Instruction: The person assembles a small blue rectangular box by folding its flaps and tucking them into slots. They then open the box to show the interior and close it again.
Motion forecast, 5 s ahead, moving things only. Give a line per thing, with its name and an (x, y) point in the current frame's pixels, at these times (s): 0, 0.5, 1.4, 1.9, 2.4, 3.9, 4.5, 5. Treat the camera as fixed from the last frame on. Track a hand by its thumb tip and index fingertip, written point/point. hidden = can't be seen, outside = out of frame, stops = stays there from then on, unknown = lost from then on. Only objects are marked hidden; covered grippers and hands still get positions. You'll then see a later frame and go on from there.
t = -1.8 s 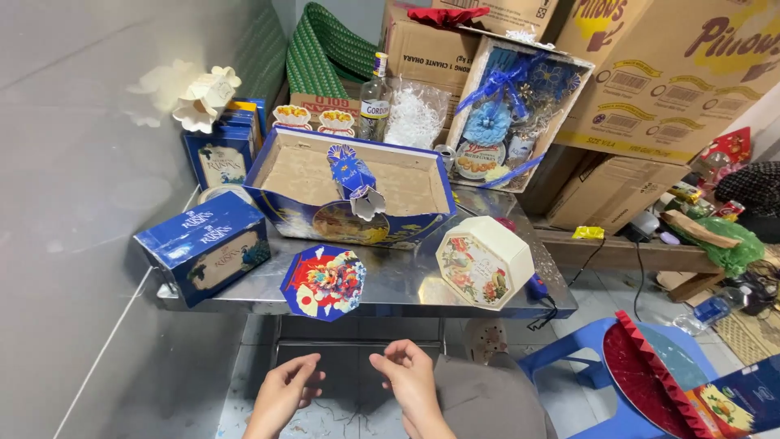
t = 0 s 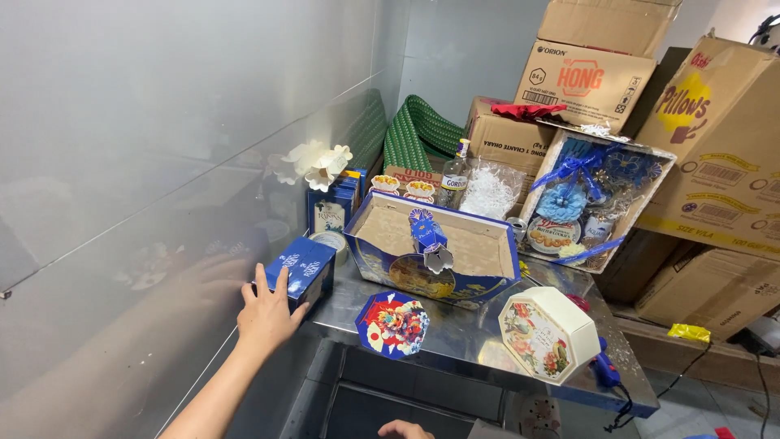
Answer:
blue candy-shaped gift box: (428, 237) (428, 237) (425, 323) (422, 386) (413, 392) (421, 405) (431, 402) (442, 401)
left hand: (304, 306)/(282, 273) (434, 287)/(433, 232) (377, 313)/(379, 315) (391, 375)/(388, 364) (398, 391)/(400, 382) (411, 392)/(393, 385) (411, 391)/(401, 410) (432, 391)/(418, 391)

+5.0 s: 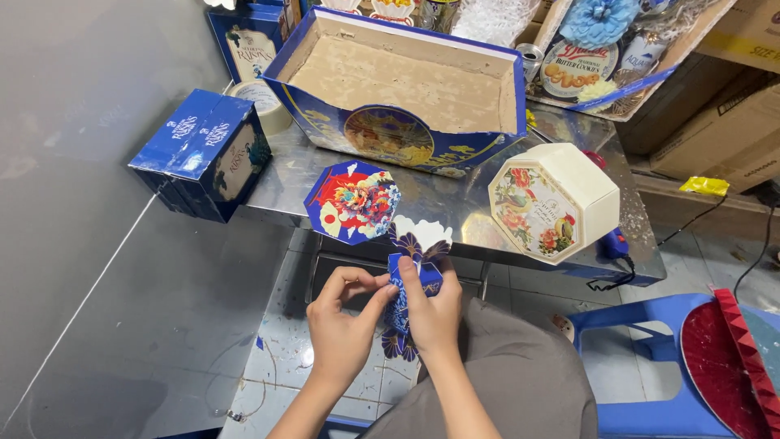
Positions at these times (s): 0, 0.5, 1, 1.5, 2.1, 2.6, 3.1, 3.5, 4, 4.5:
blue candy-shaped gift box: (408, 293) (399, 293) (408, 280) (406, 279) (407, 281) (404, 281) (398, 285) (414, 278) (418, 283) (410, 287)
left hand: (393, 287)/(374, 289) (371, 289)/(351, 304) (372, 292)/(362, 305) (364, 298)/(365, 299) (377, 305)/(362, 310) (378, 310)/(368, 308) (379, 309)/(365, 311) (355, 295)/(347, 307) (306, 282)/(311, 275) (372, 308)/(349, 308)
right hand: (405, 260)/(414, 257) (395, 252)/(396, 257) (428, 238)/(426, 239) (432, 238)/(422, 234) (432, 239)/(415, 238) (437, 238)/(400, 251) (420, 246)/(413, 242) (448, 241)/(411, 249) (456, 243)/(413, 247) (447, 248)/(402, 255)

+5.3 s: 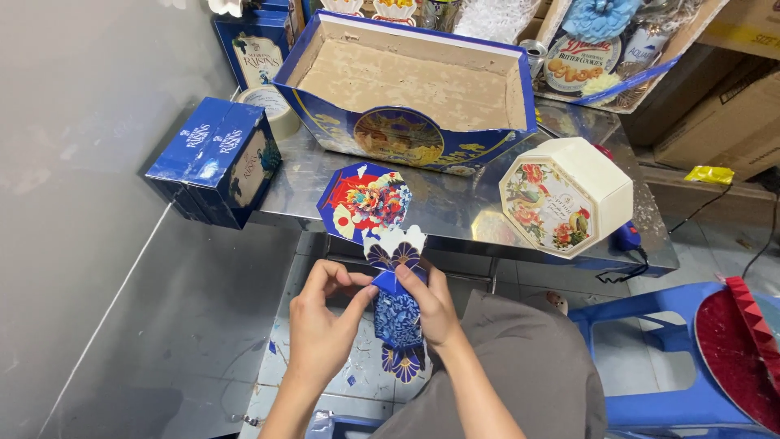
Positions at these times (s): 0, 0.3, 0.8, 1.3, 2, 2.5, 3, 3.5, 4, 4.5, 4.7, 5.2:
blue candy-shaped gift box: (397, 309) (396, 312) (394, 307) (408, 291) (430, 284) (411, 299) (407, 301) (401, 299) (434, 278) (431, 286) (425, 295) (441, 290)
left hand: (372, 288)/(347, 290) (367, 291)/(345, 294) (367, 284)/(351, 278) (364, 299)/(371, 306) (321, 283)/(333, 264) (389, 295)/(378, 281) (381, 296)/(365, 305) (381, 293)/(360, 288) (367, 293)/(350, 302) (378, 299)/(371, 289) (398, 309)/(381, 305) (371, 315)/(369, 328)
right hand: (399, 267)/(389, 255) (394, 270)/(382, 258) (394, 265)/(384, 252) (421, 246)/(411, 259) (464, 243)/(417, 252) (428, 253)/(401, 256) (418, 260)/(401, 265) (410, 258)/(396, 256) (472, 241)/(426, 246) (463, 246)/(427, 242) (453, 253)/(416, 253) (481, 251)/(436, 256)

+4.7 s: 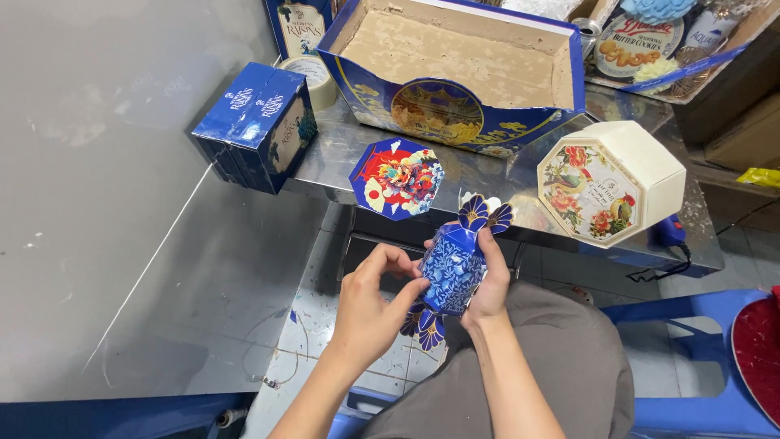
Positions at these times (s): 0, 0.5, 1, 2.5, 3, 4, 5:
blue candy-shaped gift box: (452, 270) (468, 267) (479, 271) (485, 245) (449, 159) stops
blue peacock raisins box: (239, 123) (239, 123) (239, 123) (239, 123) (239, 123) (237, 137) (358, 257)
blue peacock raisins box: (267, 132) (267, 132) (267, 132) (267, 132) (267, 132) (271, 145) (401, 254)
left hand: (424, 281)/(407, 274) (397, 284)/(394, 295) (365, 260)/(377, 253) (286, 285)/(293, 276) (290, 300)/(281, 256) (272, 191)/(231, 166) (371, 298)/(332, 207)
right hand: (483, 231)/(444, 229) (513, 230)/(464, 233) (528, 233)/(488, 229) (548, 225)/(510, 226) (534, 201)/(490, 205) (466, 228)/(457, 238) (399, 278)/(387, 229)

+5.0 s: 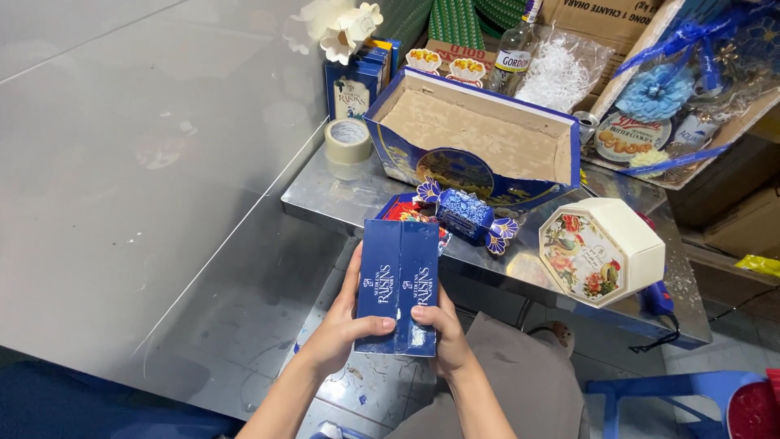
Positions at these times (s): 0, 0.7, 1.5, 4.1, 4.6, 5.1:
blue peacock raisins box: (380, 288) (362, 313) (480, 388) hidden hidden outside
blue peacock raisins box: (418, 289) (407, 317) (543, 405) hidden hidden outside
left hand: (392, 318)/(365, 242) (323, 320)/(330, 216) (513, 366)/(518, 346) unknown
right hand: (415, 308)/(407, 267) (401, 358)/(441, 258) (514, 382)/(510, 360) unknown

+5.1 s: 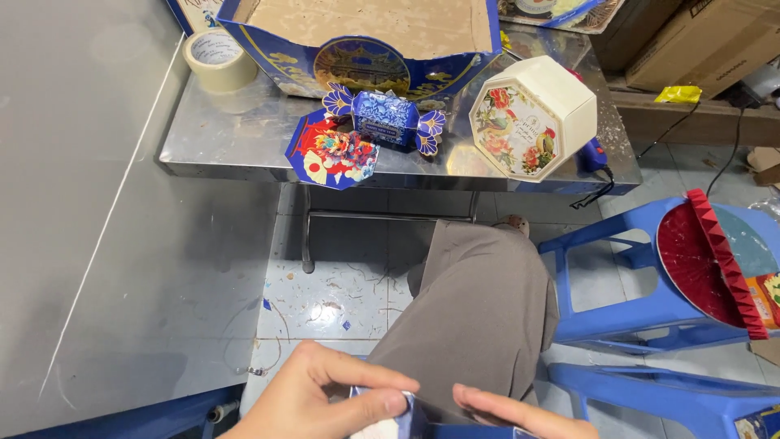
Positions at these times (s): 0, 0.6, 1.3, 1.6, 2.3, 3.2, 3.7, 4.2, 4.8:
blue peacock raisins box: (384, 417) (338, 321) (279, 273) (290, 265) (252, 209) (186, 102) stops
blue peacock raisins box: (475, 430) (457, 318) (371, 250) (378, 241) (389, 211) (379, 232) (359, 248) (373, 233) (322, 258)
left hand: (404, 397)/(416, 387) (278, 233)/(316, 211) (242, 225)/(246, 203) (256, 221)/(257, 201) (200, 180)/(192, 168) (231, 127)/(155, 82) (344, 225)/(345, 218) (206, 214)/(227, 225) (275, 244)/(272, 233)
right hand: outside/(468, 390) (505, 251)/(496, 219) (394, 177)/(374, 178) (402, 169)/(380, 168) (431, 162)/(398, 182) (378, 198)/(399, 165) (352, 237)/(369, 180) (379, 208)/(406, 166) (319, 260)/(344, 214)

